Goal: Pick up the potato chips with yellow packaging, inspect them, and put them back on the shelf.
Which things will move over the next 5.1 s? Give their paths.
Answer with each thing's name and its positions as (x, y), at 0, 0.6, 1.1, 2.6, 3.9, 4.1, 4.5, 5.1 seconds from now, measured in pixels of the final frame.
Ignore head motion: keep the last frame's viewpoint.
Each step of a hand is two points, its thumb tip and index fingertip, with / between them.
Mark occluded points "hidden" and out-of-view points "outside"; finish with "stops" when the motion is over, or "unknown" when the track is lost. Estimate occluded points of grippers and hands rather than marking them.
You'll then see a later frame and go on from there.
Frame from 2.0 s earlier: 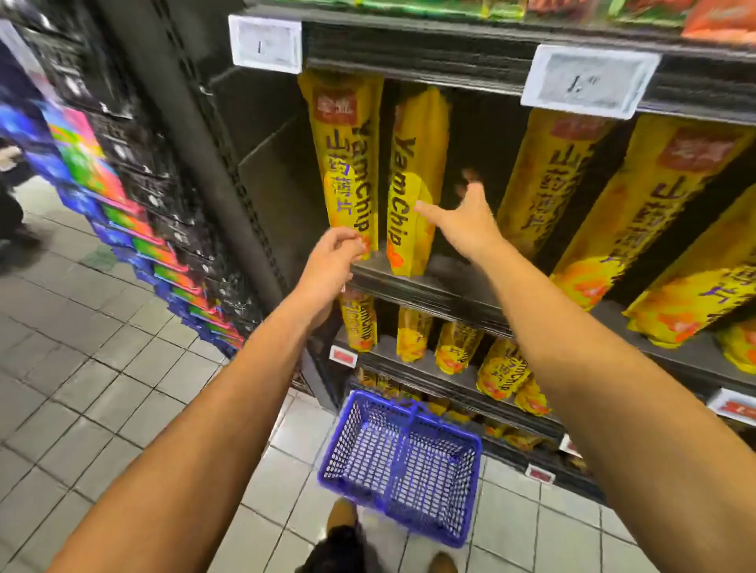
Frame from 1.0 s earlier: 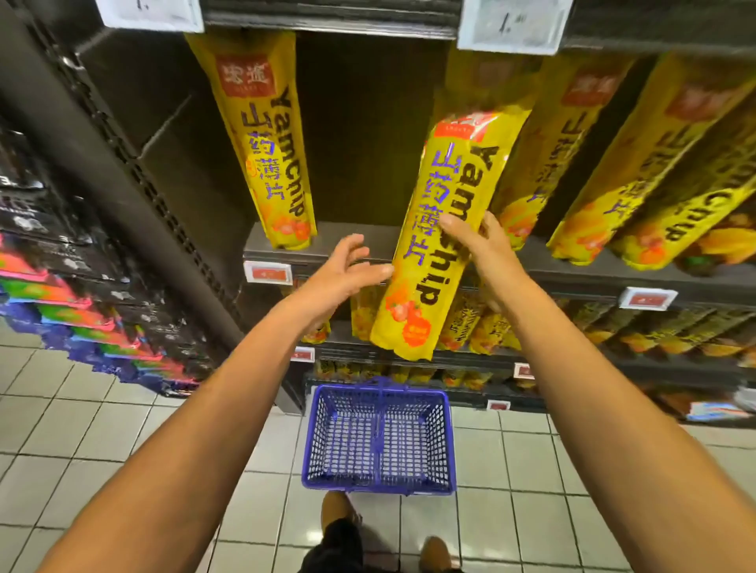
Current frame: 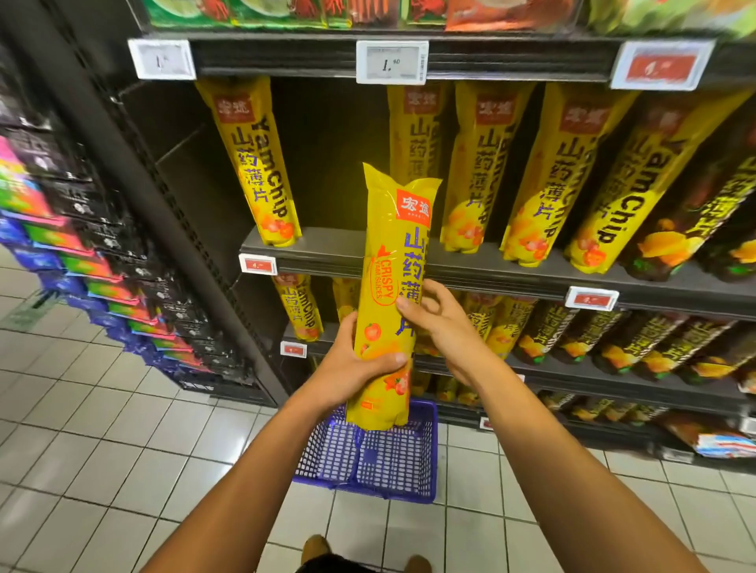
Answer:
yellow YamChip bag: (391, 301) (370, 279) (357, 254) (316, 251) (353, 240) (378, 236) (353, 244) (352, 249)
left hand: (403, 364)/(376, 315) (356, 327)/(367, 308) (342, 322)/(359, 299) (318, 342)/(322, 291) (338, 290)/(340, 263) (333, 276)/(330, 254) (341, 325)/(348, 285) (340, 316)/(351, 285)
right hand: (396, 307)/(408, 285) (380, 241)/(378, 238) (373, 221)/(371, 217) (324, 285)/(334, 218) (335, 242)/(363, 223) (366, 230)/(379, 223) (364, 249)/(354, 233) (360, 233)/(359, 232)

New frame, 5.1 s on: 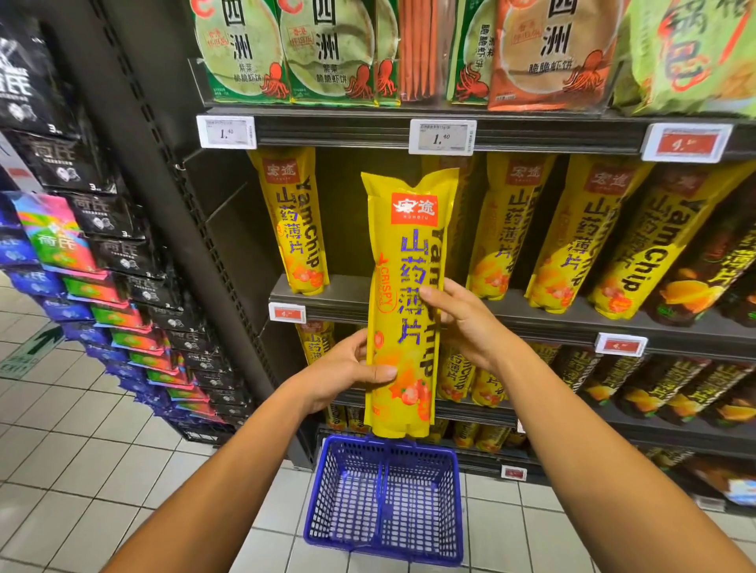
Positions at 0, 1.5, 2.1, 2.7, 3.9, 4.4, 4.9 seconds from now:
yellow YamChip bag: (405, 305) (418, 313) (409, 312) (361, 242) (357, 219) stops
yellow YamChip bag: (294, 221) (294, 221) (294, 221) (294, 221) (294, 221) (288, 221) (285, 271)
left hand: (403, 373)/(399, 339) (414, 394)/(417, 349) (422, 369)/(409, 337) (363, 274)/(355, 257) (300, 252)/(263, 236) (303, 246)/(281, 232) (300, 286)/(279, 278)
right hand: (415, 290)/(407, 287) (425, 311)/(417, 301) (416, 293)/(413, 282) (361, 219)/(366, 221) (366, 231)/(388, 219) (378, 251)/(397, 235) (336, 281)/(340, 278)

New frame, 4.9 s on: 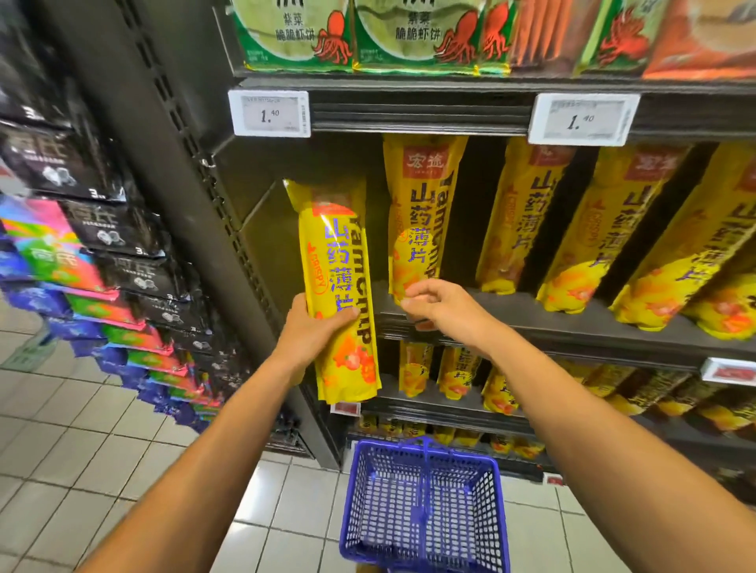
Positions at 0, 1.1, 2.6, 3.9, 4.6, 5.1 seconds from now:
yellow YamChip bag: (337, 289) (610, 435) (593, 381) (629, 404) (604, 389) (607, 380)
left hand: (357, 308)/(327, 294) (622, 518)/(567, 457) (591, 447)/(563, 427) (637, 480)/(579, 425) (603, 465)/(535, 393) (572, 417)/(543, 362)
right hand: (402, 302)/(403, 297) (624, 403)/(578, 374) (624, 376)/(574, 374) (638, 395)/(633, 361) (661, 472)/(636, 385) (636, 445)/(611, 355)

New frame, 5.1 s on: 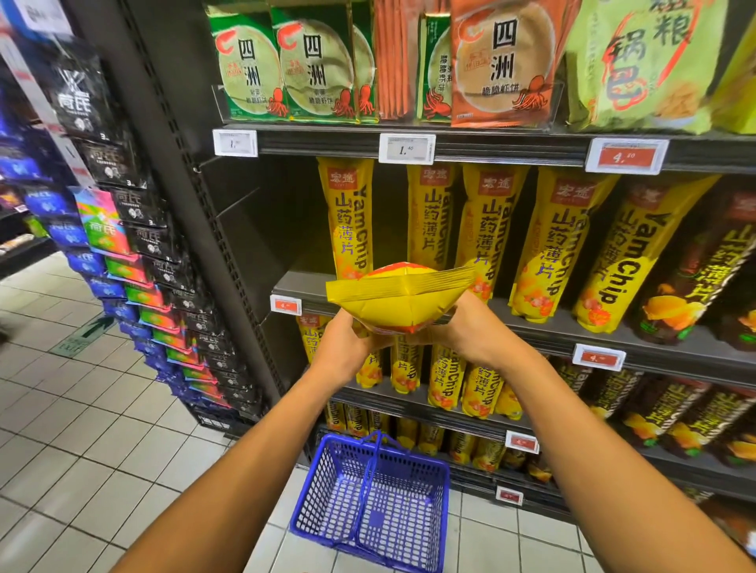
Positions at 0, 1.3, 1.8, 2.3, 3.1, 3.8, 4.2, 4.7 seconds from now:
yellow YamChip bag: (402, 301) (407, 343) (404, 341) (412, 301) (367, 273) (272, 244) (280, 219) (293, 216)
left hand: (396, 336)/(383, 301) (396, 295)/(404, 333) (395, 302)/(403, 344) (405, 315)/(408, 298) (363, 317)/(359, 284) (268, 251)/(267, 241) (282, 235)/(274, 216) (292, 243)/(284, 224)
right hand: (404, 334)/(400, 283) (422, 297)/(415, 324) (423, 301)/(416, 327) (427, 296)/(428, 277) (368, 293)/(377, 263) (270, 239)/(287, 231) (280, 218)/(295, 213) (292, 230)/(306, 226)

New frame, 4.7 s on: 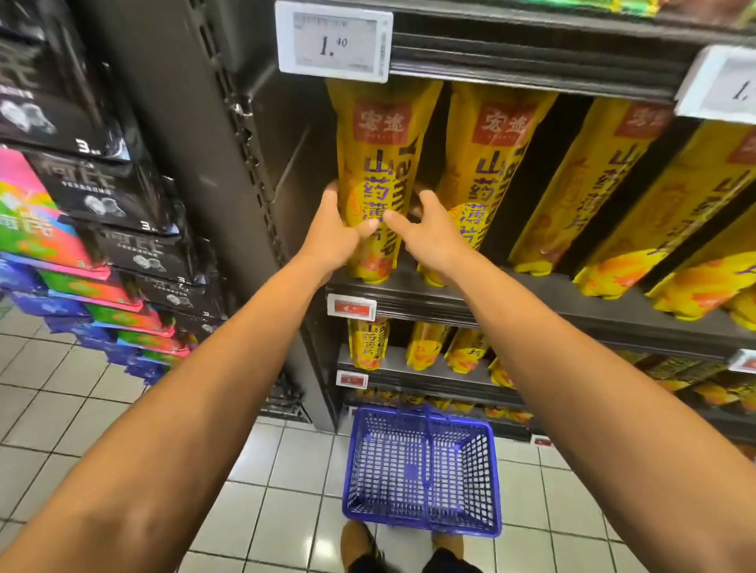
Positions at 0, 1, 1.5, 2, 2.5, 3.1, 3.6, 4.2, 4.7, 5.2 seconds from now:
yellow YamChip bag: (587, 189) (587, 189) (587, 189) (578, 235) (635, 324) (673, 415) (688, 413) outside outside outside
left hand: (375, 226)/(349, 189) (524, 281)/(519, 260) (576, 223)/(526, 192) (596, 221)/(534, 218) (647, 304)/(585, 303) (666, 434)/(621, 400) (678, 460)/(642, 400) outside/(748, 382) outside/(729, 422) outside/(694, 369)
right hand: (384, 209)/(398, 197) (577, 269)/(567, 261) (716, 295)/(699, 289) (686, 281)/(681, 273) (660, 326)/(609, 317) (707, 422)/(640, 396) (707, 439)/(655, 401) outside outside outside

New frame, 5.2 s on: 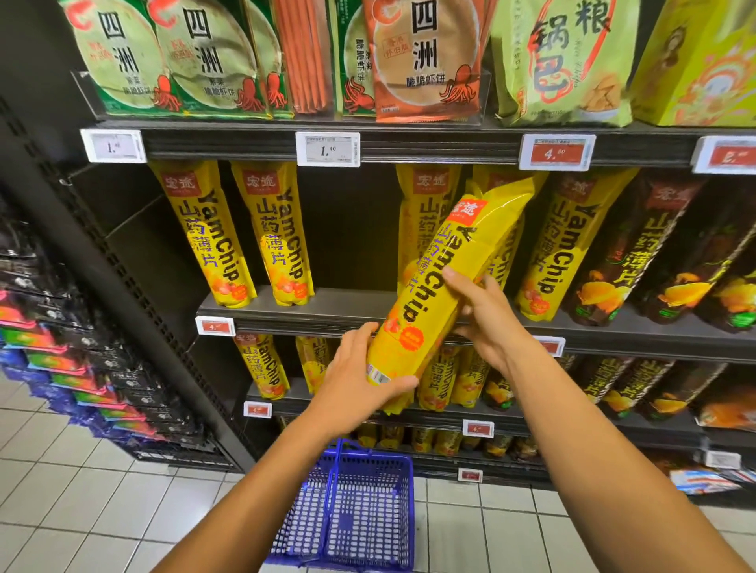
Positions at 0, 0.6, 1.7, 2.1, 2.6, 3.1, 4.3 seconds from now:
yellow YamChip bag: (439, 287) (434, 305) (427, 305) (428, 303) (416, 310) (431, 292) (414, 304)
left hand: (416, 378)/(379, 323) (367, 367)/(360, 337) (352, 374)/(337, 324) (353, 372)/(341, 323) (397, 415)/(391, 375) (428, 378)/(399, 323) (413, 357)/(403, 323)
right hand: (442, 273)/(452, 268) (475, 267)/(474, 259) (508, 287)/(485, 278) (512, 283)/(489, 275) (438, 294)/(436, 273) (430, 295)/(441, 277) (426, 290)/(426, 263)

